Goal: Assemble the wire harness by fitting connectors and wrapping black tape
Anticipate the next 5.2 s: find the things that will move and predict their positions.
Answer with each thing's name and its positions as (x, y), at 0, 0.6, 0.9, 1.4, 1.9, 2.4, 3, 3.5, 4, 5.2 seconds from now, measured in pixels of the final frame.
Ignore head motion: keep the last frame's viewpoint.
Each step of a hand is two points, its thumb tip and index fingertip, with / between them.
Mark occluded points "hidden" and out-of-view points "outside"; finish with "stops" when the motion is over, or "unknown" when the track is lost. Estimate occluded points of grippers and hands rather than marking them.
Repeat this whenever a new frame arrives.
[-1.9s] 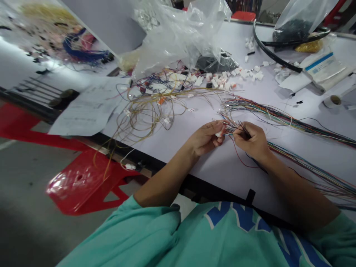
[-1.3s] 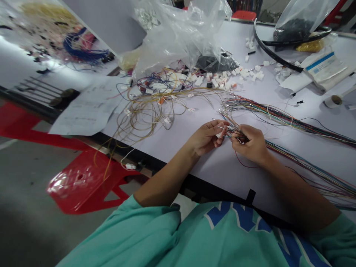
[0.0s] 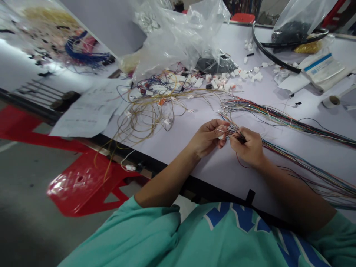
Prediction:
white plastic connector: (221, 135) (221, 136) (218, 137) (217, 138) (217, 139) (216, 140) (217, 140) (214, 143) (217, 137) (216, 139)
left hand: (231, 130)/(228, 127) (231, 132)/(228, 129) (229, 131)/(226, 130) (231, 131)/(228, 133) (231, 132)/(224, 136) (228, 130)/(221, 134) (227, 132)/(226, 133) (227, 138)/(225, 133) (228, 136)/(225, 133) (227, 127)/(223, 134)
right hand: (234, 139)/(239, 144) (230, 140)/(235, 144) (230, 133)/(232, 139) (231, 138)/(226, 143) (233, 136)/(228, 141) (233, 134)/(228, 139) (228, 135)/(232, 138) (230, 135)/(233, 144) (228, 141)/(227, 149) (228, 141)/(238, 148)

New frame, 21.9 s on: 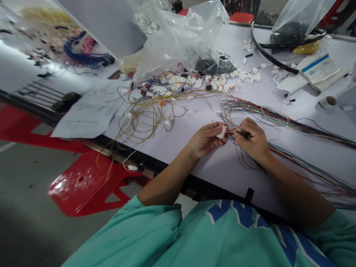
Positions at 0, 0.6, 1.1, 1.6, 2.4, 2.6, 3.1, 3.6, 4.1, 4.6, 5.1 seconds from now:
multicolored wire bundle: (279, 151) (278, 151) (278, 151) (278, 151) (278, 151) (278, 151) (283, 154) (293, 159) (288, 156) (283, 153) (281, 152)
left hand: (226, 129)/(227, 127) (227, 130)/(229, 127) (228, 131)/(231, 128) (228, 131)/(230, 130) (229, 134)/(232, 132) (230, 135)/(232, 133) (233, 129)/(229, 130) (234, 131)/(232, 131) (228, 127)/(232, 123) (229, 126)/(232, 124) (232, 129)/(231, 128)
right hand: (236, 132)/(244, 140) (240, 133)/(245, 139) (238, 133)/(243, 141) (236, 134)/(239, 142) (234, 135)/(236, 144) (232, 136)/(236, 143) (230, 133)/(231, 141) (235, 135)/(236, 135) (238, 135)/(243, 138) (236, 138)/(240, 140) (234, 139)/(239, 140)

